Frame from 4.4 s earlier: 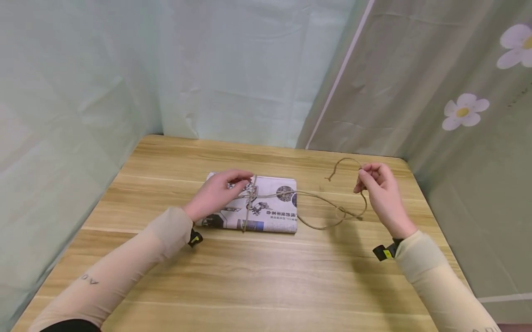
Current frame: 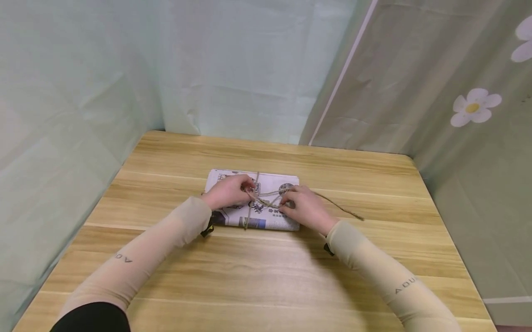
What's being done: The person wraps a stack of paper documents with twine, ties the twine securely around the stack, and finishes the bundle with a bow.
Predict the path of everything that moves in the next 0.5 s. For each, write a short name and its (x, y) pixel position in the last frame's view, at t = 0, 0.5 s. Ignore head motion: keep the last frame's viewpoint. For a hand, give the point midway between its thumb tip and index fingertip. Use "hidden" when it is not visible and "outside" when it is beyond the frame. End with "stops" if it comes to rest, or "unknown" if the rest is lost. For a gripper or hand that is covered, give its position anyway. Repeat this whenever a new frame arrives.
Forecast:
right hand: (271, 208) (283, 217)

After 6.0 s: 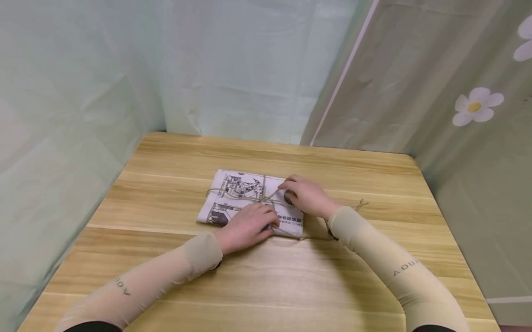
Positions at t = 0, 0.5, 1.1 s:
right hand: (275, 193) (281, 196) (291, 193)

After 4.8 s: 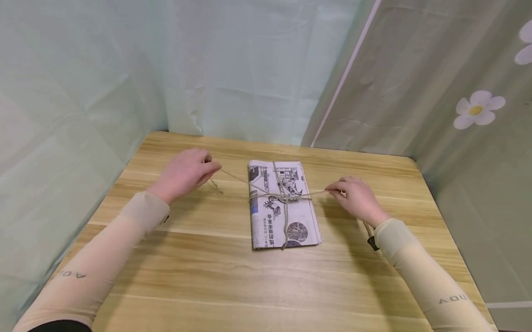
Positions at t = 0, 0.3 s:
left hand: (209, 173) (208, 196)

